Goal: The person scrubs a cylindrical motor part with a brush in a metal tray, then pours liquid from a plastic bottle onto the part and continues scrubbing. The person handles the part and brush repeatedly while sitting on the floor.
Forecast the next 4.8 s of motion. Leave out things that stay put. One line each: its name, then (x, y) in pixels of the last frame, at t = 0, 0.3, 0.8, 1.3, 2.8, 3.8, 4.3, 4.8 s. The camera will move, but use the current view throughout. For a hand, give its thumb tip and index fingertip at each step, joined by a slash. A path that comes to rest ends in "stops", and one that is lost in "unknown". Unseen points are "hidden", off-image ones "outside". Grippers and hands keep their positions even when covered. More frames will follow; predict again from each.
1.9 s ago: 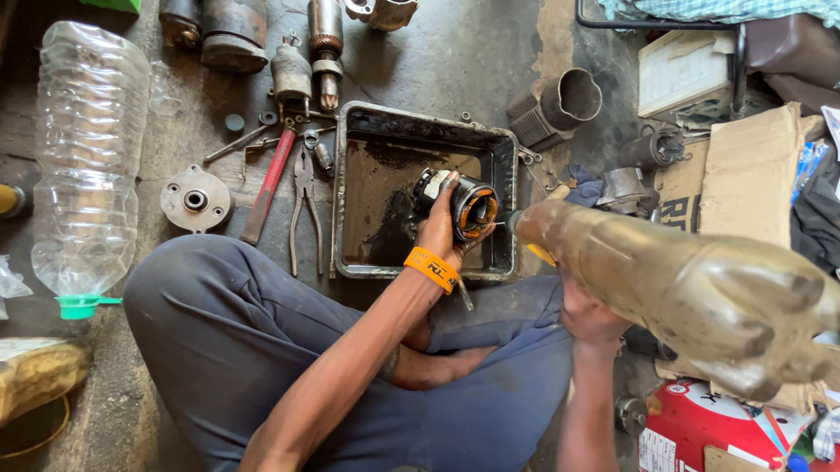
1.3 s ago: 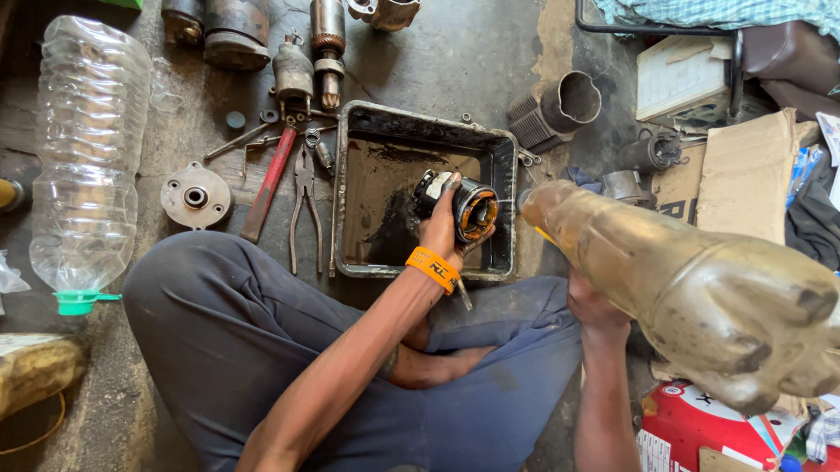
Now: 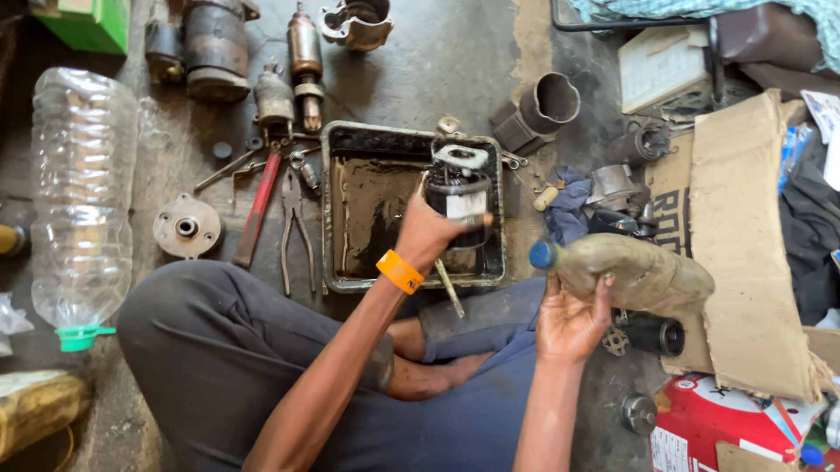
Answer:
plastic bottle with blue cap and yellowish liquid: (627, 273) (684, 281) (706, 268) (670, 267) (601, 277) (590, 278) (579, 277) (579, 288)
black cylindrical motor stator with copper coils: (461, 197) (478, 205) (464, 203) (456, 210) (424, 212) (411, 207) (410, 212) (416, 212)
left hand: (488, 219)/(466, 181) (487, 238)/(468, 165) (470, 228)/(446, 172) (428, 183)/(463, 188) (396, 203)/(413, 196) (389, 207)/(414, 192) (375, 215)/(423, 196) (382, 215)/(438, 199)
right hand: (607, 281)/(607, 260) (665, 300)/(667, 271) (673, 295)/(675, 265) (643, 285)/(643, 262) (548, 260)/(611, 257) (541, 268)/(611, 256) (530, 280)/(577, 256) (514, 284)/(568, 258)

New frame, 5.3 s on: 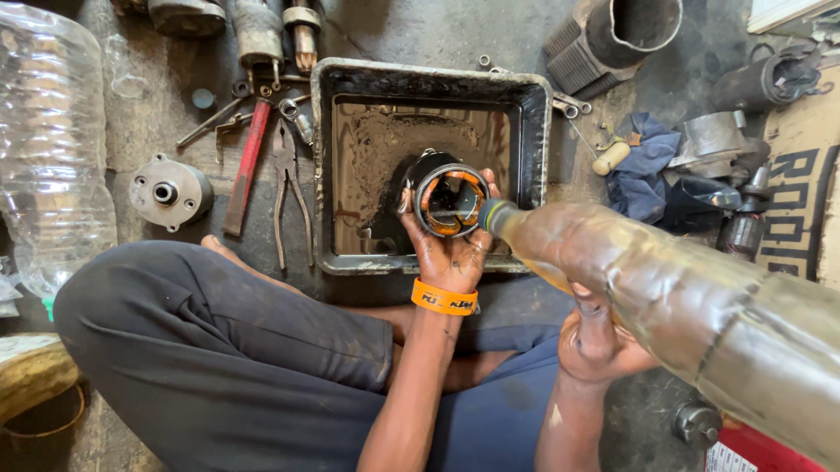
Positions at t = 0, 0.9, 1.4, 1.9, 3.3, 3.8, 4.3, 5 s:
plastic bottle with blue cap and yellowish liquid: (669, 308) (763, 215) (698, 205) (711, 188) (702, 131) outside (713, 419) (699, 418)
black cylindrical motor stator with copper coils: (445, 194) (439, 164) (451, 170) (441, 177) (439, 169) (411, 160) (407, 160) (407, 153)
left hand: (402, 193)/(467, 168) (472, 199)/(410, 144) (470, 201)/(422, 143) (464, 193)/(427, 155) (470, 208)/(428, 157) (397, 153)/(414, 159) (447, 198)/(366, 127) (444, 198)/(371, 128)
right hand: (593, 285)/(696, 271) (700, 233)/outside (656, 226)/(809, 175) (681, 212)/(837, 193) (687, 160)/(672, 131) (835, 382)/(777, 335) (718, 414)/(660, 380) (690, 361)/(646, 335)

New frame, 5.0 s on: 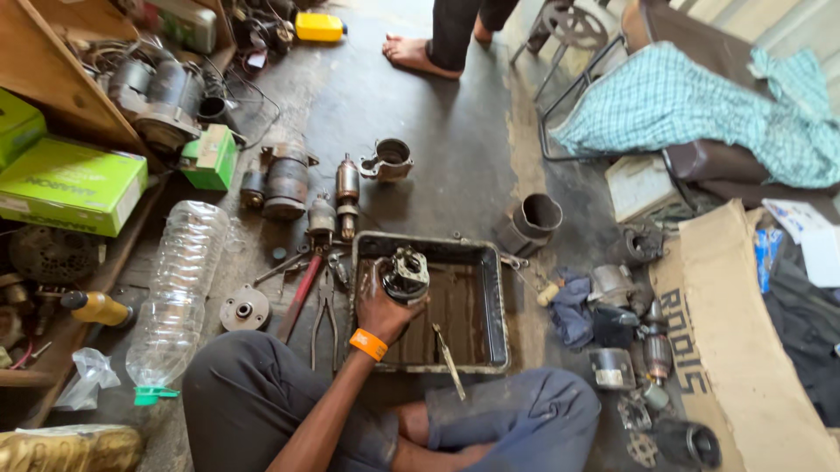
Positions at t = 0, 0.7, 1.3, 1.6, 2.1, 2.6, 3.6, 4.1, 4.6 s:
black cylindrical motor stator with copper coils: (404, 277) (374, 262) (393, 267) (415, 208) (429, 186) (421, 198) (428, 205) stops
cast metal starter nose housing: (387, 160) (387, 160) (387, 160) (387, 160) (387, 160) (387, 160) (383, 175) (426, 289) (423, 308)
small toothbrush-style brush: (449, 361) (449, 361) (449, 361) (449, 361) (449, 361) (449, 361) (449, 361) (449, 340) (451, 348)
left hand: (428, 300)/(384, 260) (412, 295)/(374, 253) (423, 288)/(383, 263) (439, 233)/(398, 197) (442, 209)/(413, 172) (429, 224)/(415, 184) (370, 212)/(356, 176) (415, 289)/(410, 284) (409, 310)/(387, 282)
right hand: (648, 449)/(608, 431) outside/(572, 464) (534, 352)/(515, 342) (512, 306)/(495, 301) (505, 304)/(491, 299) (498, 303)/(485, 298) (477, 304)/(470, 303) (453, 355)/(463, 341) (461, 357)/(465, 338)

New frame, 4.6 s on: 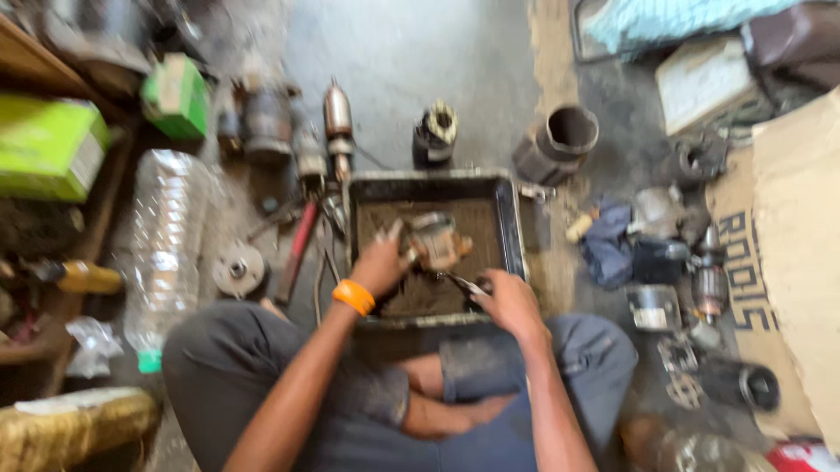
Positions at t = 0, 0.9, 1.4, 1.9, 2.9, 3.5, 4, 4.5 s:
cast metal starter nose housing: (434, 244) (440, 247) (450, 249) (449, 249) (447, 230) (432, 253) (438, 264) (436, 230)
small toothbrush-style brush: (466, 286) (477, 267) (483, 258) (486, 263) (482, 265) (478, 266) (485, 263) (482, 255)
left hand: (419, 247)/(395, 218) (446, 258)/(426, 211) (425, 253)/(429, 212) (442, 246)/(415, 224) (456, 251)/(414, 230) (420, 237)/(439, 205) (393, 274)/(404, 240) (421, 244)/(403, 251)
right hand: (477, 294)/(482, 275) (485, 280)/(491, 266) (488, 275)/(493, 260) (488, 273)/(491, 263) (483, 277)/(489, 265) (487, 279)/(489, 266) (491, 276)/(491, 263) (489, 272)/(489, 260)

